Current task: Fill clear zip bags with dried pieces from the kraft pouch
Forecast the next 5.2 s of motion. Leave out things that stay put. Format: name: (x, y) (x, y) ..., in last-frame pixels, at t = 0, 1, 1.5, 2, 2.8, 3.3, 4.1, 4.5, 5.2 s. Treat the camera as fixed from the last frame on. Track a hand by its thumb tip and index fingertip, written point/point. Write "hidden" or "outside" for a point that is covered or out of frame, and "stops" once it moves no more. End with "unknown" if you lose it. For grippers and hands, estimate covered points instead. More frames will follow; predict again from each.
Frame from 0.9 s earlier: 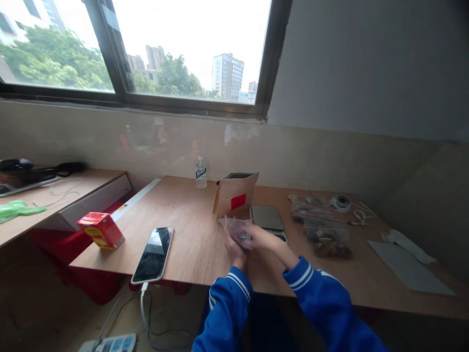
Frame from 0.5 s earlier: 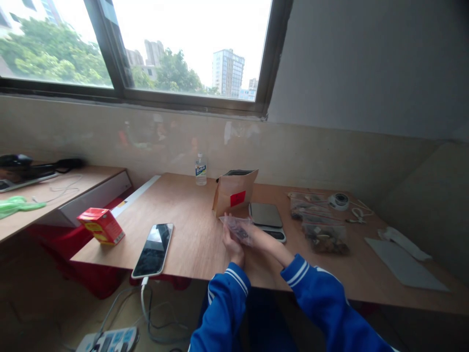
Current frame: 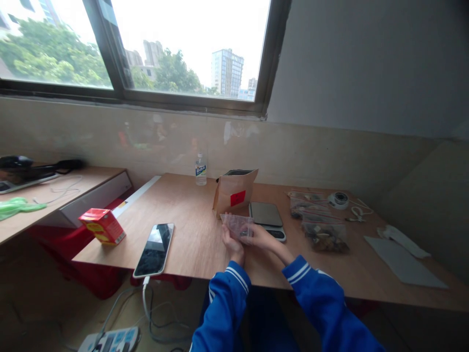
clear zip bag: (238, 228) (237, 226) (240, 226) (244, 225) (216, 240) (213, 238) (216, 243) stops
clear zip bag with pale slices: (325, 234) (325, 234) (325, 234) (325, 234) (325, 234) (324, 237) (250, 250) (250, 256) (255, 261)
right hand: (242, 240)/(240, 237) (237, 170)/(238, 168) (238, 176)/(232, 170) (249, 220)/(252, 217) (302, 223)/(295, 220) (330, 227)/(327, 228) (255, 260)/(253, 267) (256, 265)/(258, 272) (261, 258)/(266, 265)

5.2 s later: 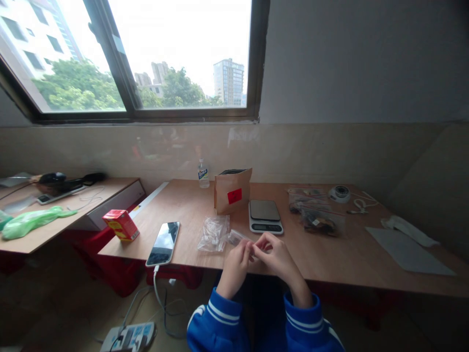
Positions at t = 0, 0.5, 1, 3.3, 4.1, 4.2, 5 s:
clear zip bag with pale slices: (242, 243) (261, 240) (262, 242) (232, 215) (226, 216) (226, 217) (234, 214)
pale dried slices: hidden hidden hidden hidden (230, 224) (229, 224) (239, 210)
left hand: (251, 243)/(256, 252) (257, 238)/(261, 249) (253, 234)/(254, 248) (223, 215)/(231, 211) (225, 216)/(230, 212) stops
right hand: (251, 244)/(256, 250) (260, 234)/(262, 239) (273, 230)/(275, 236) unknown

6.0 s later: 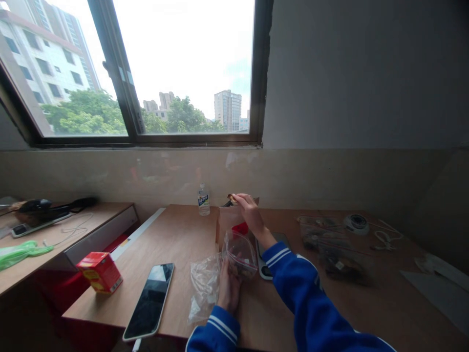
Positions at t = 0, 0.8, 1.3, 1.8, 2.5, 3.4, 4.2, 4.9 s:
left hand: (229, 257)/(229, 249) (230, 255)/(233, 248) (233, 259)/(238, 248) (239, 260)/(241, 252) (232, 257)/(236, 249) (230, 257)/(232, 248) stops
right hand: (237, 201)/(230, 195) (250, 215)/(245, 214) (250, 270)/(239, 266) (244, 258)/(239, 259) (240, 272)/(236, 264) (240, 203)/(235, 202) (239, 263)/(237, 263) unknown

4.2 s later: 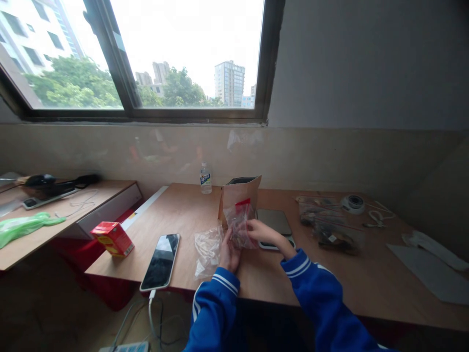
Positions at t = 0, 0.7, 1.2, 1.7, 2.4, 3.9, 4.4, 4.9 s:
clear zip bag with pale slices: (240, 225) (239, 231) (241, 228) (236, 228) (236, 231) (241, 233) (242, 235) (238, 234)

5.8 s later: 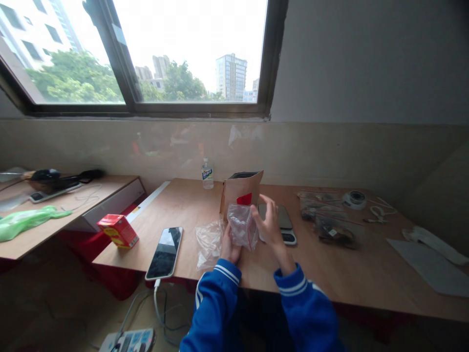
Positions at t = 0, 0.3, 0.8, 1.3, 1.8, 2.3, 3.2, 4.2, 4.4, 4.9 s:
clear zip bag with pale slices: (243, 226) (267, 236) (268, 246) (224, 242) (220, 240) (213, 240) (209, 241) stops
clear zip bag with dark pieces: (337, 233) (337, 233) (337, 233) (337, 233) (337, 233) (335, 233) (258, 260) (260, 261) (259, 259) (282, 241)
left hand: (233, 221)/(239, 217) (252, 230)/(256, 230) (253, 238)/(255, 239) (205, 234)/(207, 233) (211, 223)/(205, 206) (220, 241)/(214, 234) (251, 252)/(254, 250) (267, 264)/(271, 269) (266, 260)/(270, 266) (265, 253)/(264, 271)
right hand: (251, 206)/(258, 195) (276, 234)/(274, 235) (283, 237)/(275, 236) (310, 244)/(300, 245) (315, 248)/(307, 248) (321, 227)/(334, 220) (265, 258)/(254, 242) (268, 259)/(267, 259) (264, 254)/(264, 260) (305, 233)/(300, 236)

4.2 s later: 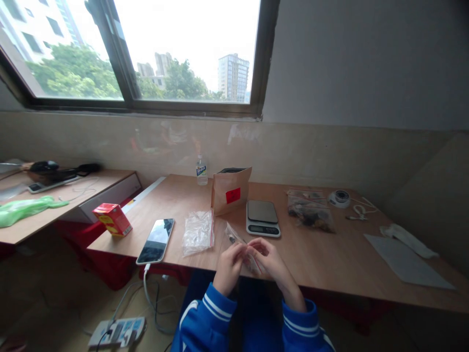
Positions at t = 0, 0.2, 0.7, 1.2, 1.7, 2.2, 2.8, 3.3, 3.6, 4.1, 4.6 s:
clear zip bag with dark pieces: (242, 248) (241, 247) (262, 230) (274, 234) (235, 215) (234, 219) (231, 220) stops
dark brown dried pieces: hidden hidden hidden hidden hidden hidden hidden hidden (229, 203) (231, 162) (227, 169)
left hand: (247, 251)/(251, 256) (247, 247)/(250, 253) (246, 241)/(244, 257) (245, 239)/(254, 237) (229, 213)/(237, 209) (227, 216)/(235, 212) (226, 217)/(231, 212) (218, 217)/(223, 211) (218, 217)/(224, 211) (219, 218)/(225, 212) (220, 219)/(226, 214)
right hand: (248, 246)/(248, 247) (245, 242)/(246, 248) (282, 223)/(280, 227) (294, 228)/(289, 229) (256, 202)/(249, 201) (230, 225)/(226, 209) (228, 223)/(223, 217) (224, 220)/(218, 216) (232, 206)/(231, 202) (235, 164)/(234, 162) (232, 169)/(229, 169)

